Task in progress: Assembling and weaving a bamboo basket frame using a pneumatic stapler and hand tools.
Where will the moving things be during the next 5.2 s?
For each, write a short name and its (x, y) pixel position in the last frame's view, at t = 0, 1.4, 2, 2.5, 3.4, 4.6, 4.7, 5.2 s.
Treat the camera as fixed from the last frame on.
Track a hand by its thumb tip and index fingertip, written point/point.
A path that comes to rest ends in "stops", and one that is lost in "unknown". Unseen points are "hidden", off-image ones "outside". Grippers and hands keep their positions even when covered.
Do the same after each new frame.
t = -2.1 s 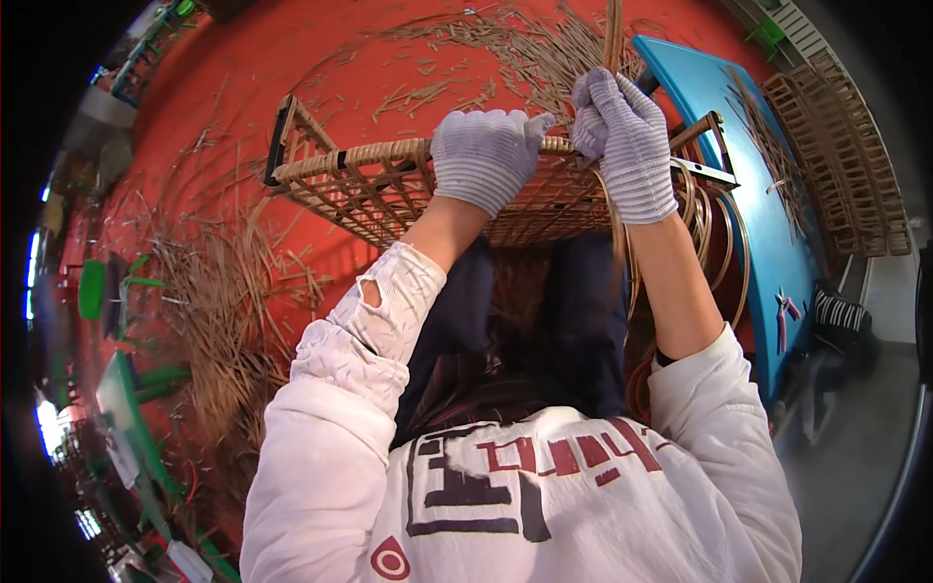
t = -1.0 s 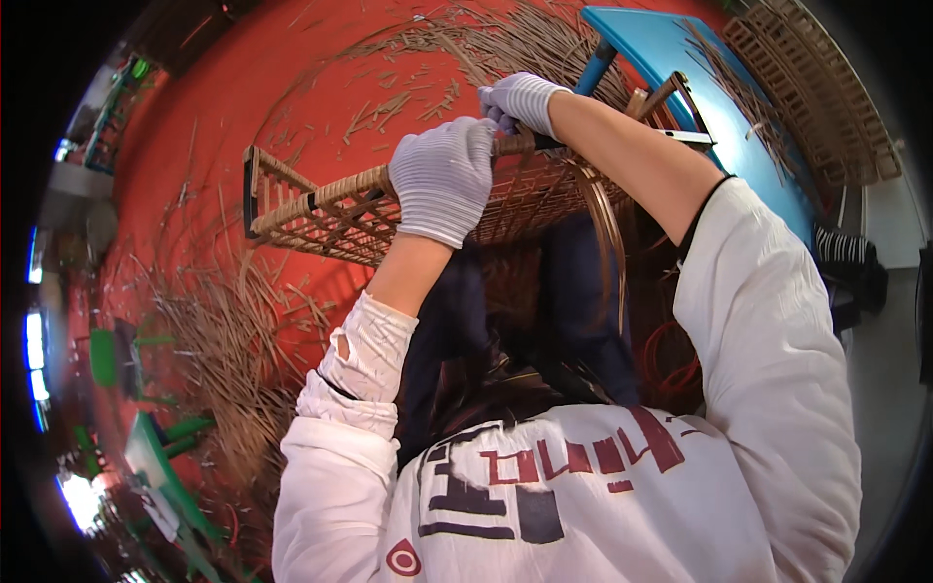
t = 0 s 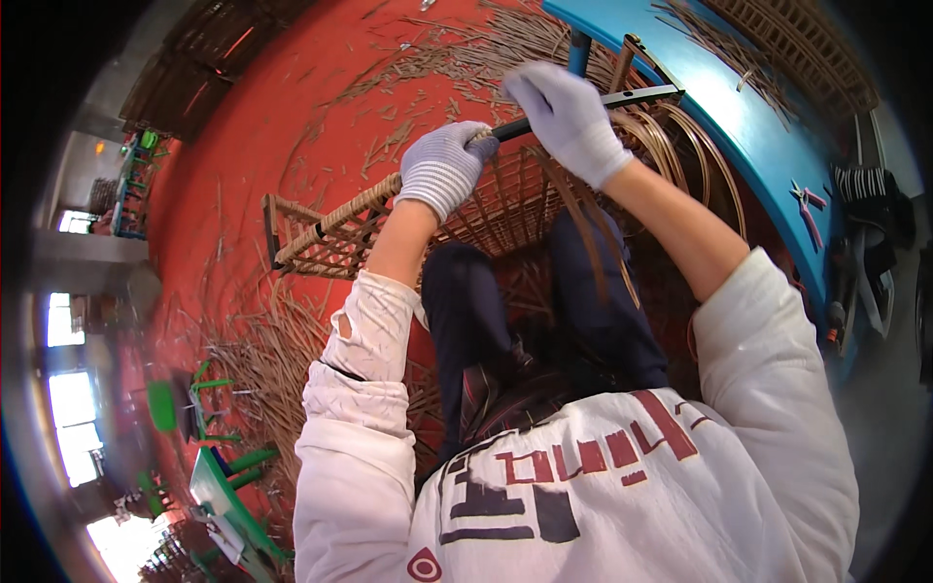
thin bamboo strip: (481, 140) (592, 199) (501, 98) (470, 69) (500, 141) (503, 115) (500, 106) (518, 146)
left hand: (494, 140)/(481, 132) (499, 144)/(493, 139) (517, 140)/(489, 142) (512, 143)/(490, 127) (507, 144)/(497, 129) (516, 138)/(502, 121) (516, 137)/(507, 119) (516, 132)/(511, 141)
right hand: (512, 90)/(510, 85) (524, 134)/(522, 159) (502, 105)/(503, 104) (485, 109)/(500, 112) (511, 153)/(508, 161) (497, 108)/(508, 109) (498, 110)/(510, 108) (524, 151)/(528, 149)

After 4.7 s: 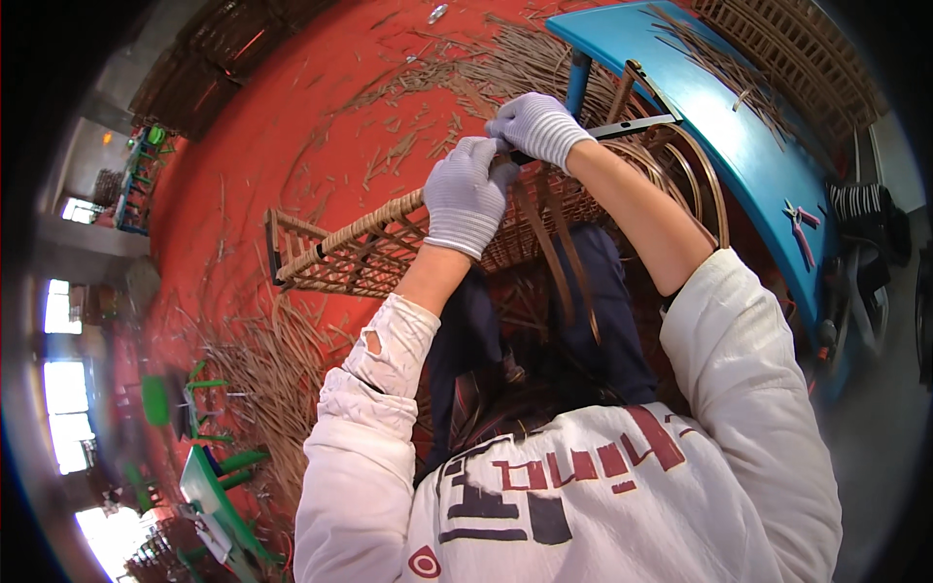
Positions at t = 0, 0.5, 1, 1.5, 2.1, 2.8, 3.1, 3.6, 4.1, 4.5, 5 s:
gray pneumatic stapler: hidden hidden hidden hidden hidden (833, 309) (828, 287) (849, 279) (648, 147) (527, 153) (523, 150)
thin bamboo strip: (496, 131) (511, 173) (515, 162) (513, 153) (491, 118) (456, 122) (447, 121) (493, 125) (505, 121) hidden hidden
left hand: (509, 165)/(501, 148) (509, 159)/(504, 167) (515, 169)/(513, 153) (520, 153)/(507, 145) (507, 132)/(491, 143) (458, 129)/(447, 142) (452, 130)/(444, 147) (506, 137)/(490, 151) (517, 132)/(498, 148) (523, 126)/(502, 139) (518, 125)/(503, 137)
right hand: (493, 136)/(506, 133) (516, 178)/(521, 175) (521, 149)/(522, 169) (517, 134)/(516, 156) (552, 195)/(540, 205) (779, 274)/(778, 273) (813, 295)/(826, 301) (858, 282)/(848, 282) (688, 180)/(689, 193) (573, 165)/(603, 187) (564, 162)/(587, 175)

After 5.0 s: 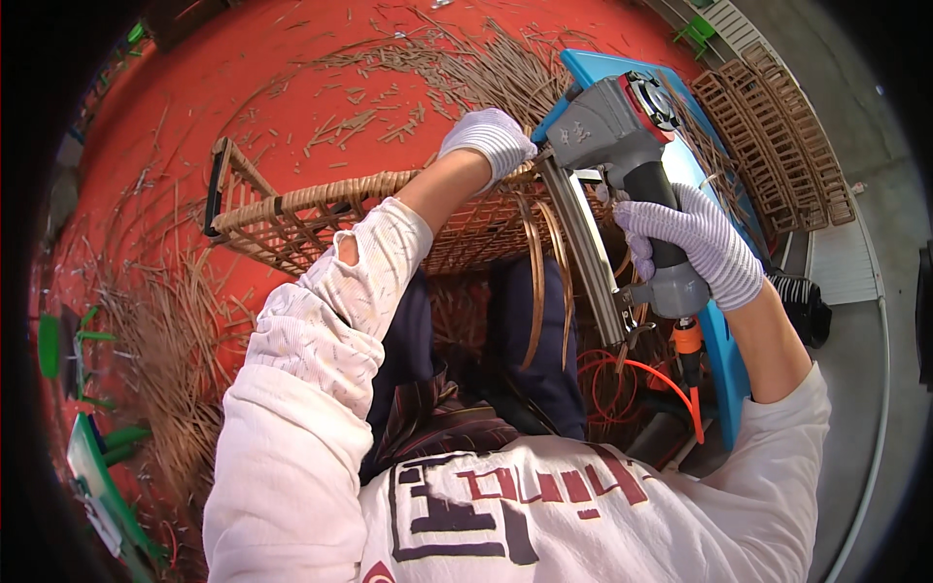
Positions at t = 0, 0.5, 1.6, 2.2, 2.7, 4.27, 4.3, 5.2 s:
woven basket frame: (459, 219) (459, 220) (459, 221) (451, 212) (444, 207) (416, 185) stops
gray pneumatic stapler: (627, 189) (626, 185) (739, 323) (724, 354) (726, 369) (724, 386) (726, 386) (684, 370)
left hand: (532, 144)/(505, 149) (531, 148)/(510, 146) (520, 145)/(495, 149) (520, 138)/(495, 149) (485, 138)/(478, 136) (653, 339)/(658, 328) (654, 347)/(660, 334) (671, 336)/(655, 341)
right hand: (624, 207)/(624, 223) (626, 200)/(625, 212) (736, 312)/(733, 322) (716, 348)/(714, 349) (718, 359)/(711, 367) (693, 389)/(684, 382) (692, 389)/(684, 380) (671, 359)/(657, 353)

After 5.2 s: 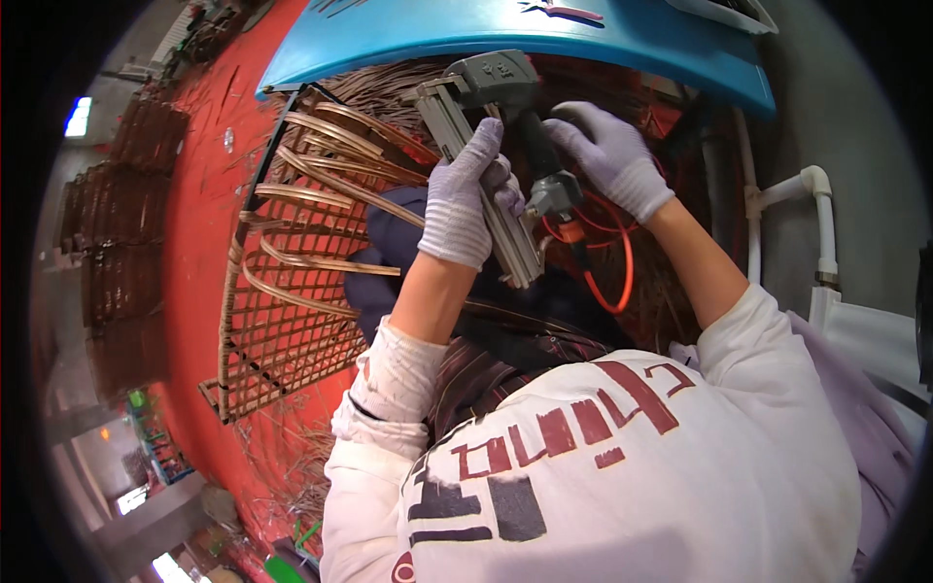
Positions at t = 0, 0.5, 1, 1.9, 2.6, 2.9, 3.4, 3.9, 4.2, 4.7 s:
gray pneumatic stapler: (499, 146) (524, 177) (522, 169) (534, 160) (549, 182) (560, 173) (551, 147) (517, 189) (526, 196) (527, 192)
left hand: (490, 121)/(493, 144) (535, 155)/(530, 167) (539, 155)/(533, 164) (561, 170)/(552, 167) (510, 142)/(550, 158) (536, 137)/(560, 153) (527, 130)/(544, 133) (474, 157)/(513, 166) (469, 153)/(512, 156) (457, 148)/(513, 158)
right hand: (555, 124)/(553, 132) (540, 236)/(552, 259) (541, 236)/(546, 247) (560, 238)/(561, 239) (581, 233)/(579, 246) (580, 245)/(589, 253) (593, 232)/(597, 223) (541, 251)/(558, 216) (543, 205)/(559, 202) (574, 229)/(575, 255)

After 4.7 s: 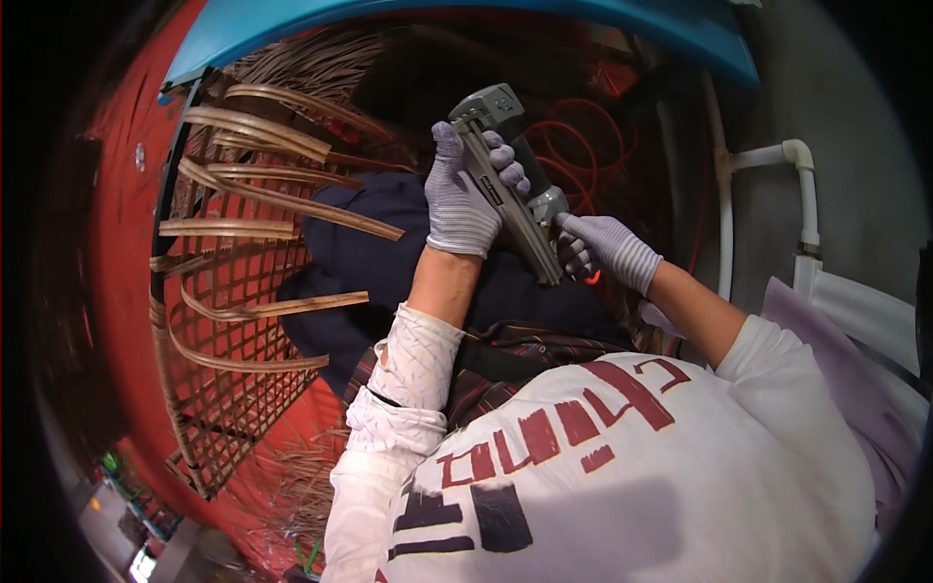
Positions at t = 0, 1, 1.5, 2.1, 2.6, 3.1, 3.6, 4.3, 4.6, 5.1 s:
gray pneumatic stapler: (507, 175) (501, 181) (488, 157) (474, 148) (484, 160) (479, 156) (481, 152) (481, 150) (488, 155) (478, 160)
left hand: (425, 127)/(494, 136) (485, 123)/(488, 141) (495, 118)/(488, 129) (483, 116)/(478, 138) (466, 107)/(489, 126) (467, 114)/(489, 134) (467, 112)/(495, 136) (451, 108)/(483, 122) (483, 111)/(490, 122) (445, 114)/(462, 123)
right hand: (557, 213)/(559, 241) (540, 229)/(535, 250) (510, 241)/(526, 234) (522, 243)/(528, 219) (522, 248)/(526, 243) (505, 219)/(498, 237) (512, 236)/(508, 235) (518, 245)/(519, 210) (520, 248)/(520, 212) (534, 251)/(532, 204)

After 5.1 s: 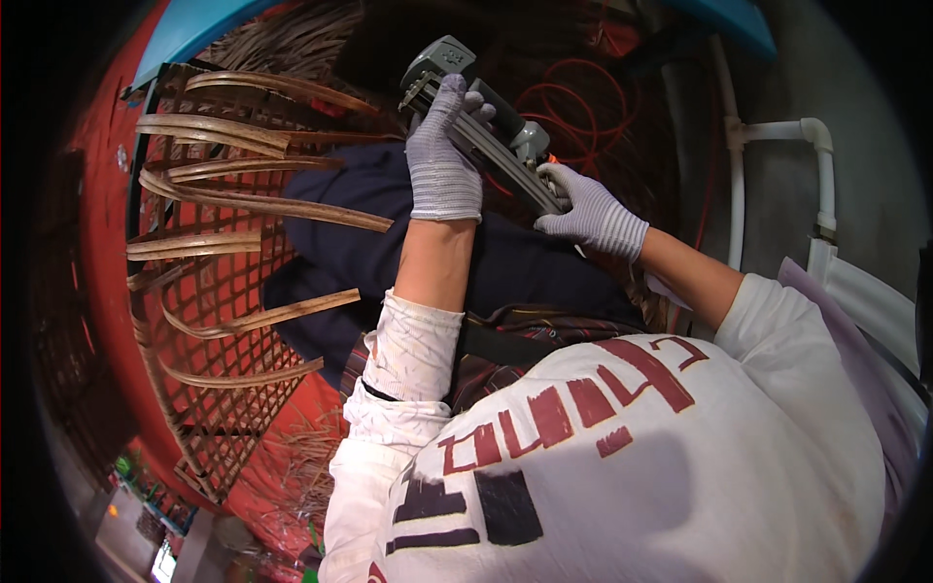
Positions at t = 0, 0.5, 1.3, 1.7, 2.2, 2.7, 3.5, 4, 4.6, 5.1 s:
gray pneumatic stapler: (478, 128) (465, 121) (502, 118) (512, 121) (496, 109) (509, 120) (502, 120) (510, 111) (507, 123) (509, 123)
small dark strip of staples: hidden hidden hidden hidden outside outside outside outside (465, 67) (466, 69)
left hand: (439, 80)/(459, 89) (407, 86)/(444, 74) (513, 108)/(520, 103) (528, 116)/(521, 105) (527, 116)/(518, 110) (530, 121)/(519, 112) (523, 117)/(513, 107) (536, 115)/(526, 93) stops
right hand: (542, 225)/(538, 173) (586, 248)/(561, 186) (540, 181)/(539, 147) outside outside outside outside outside (489, 76)/(481, 45) (485, 63)/(486, 46)

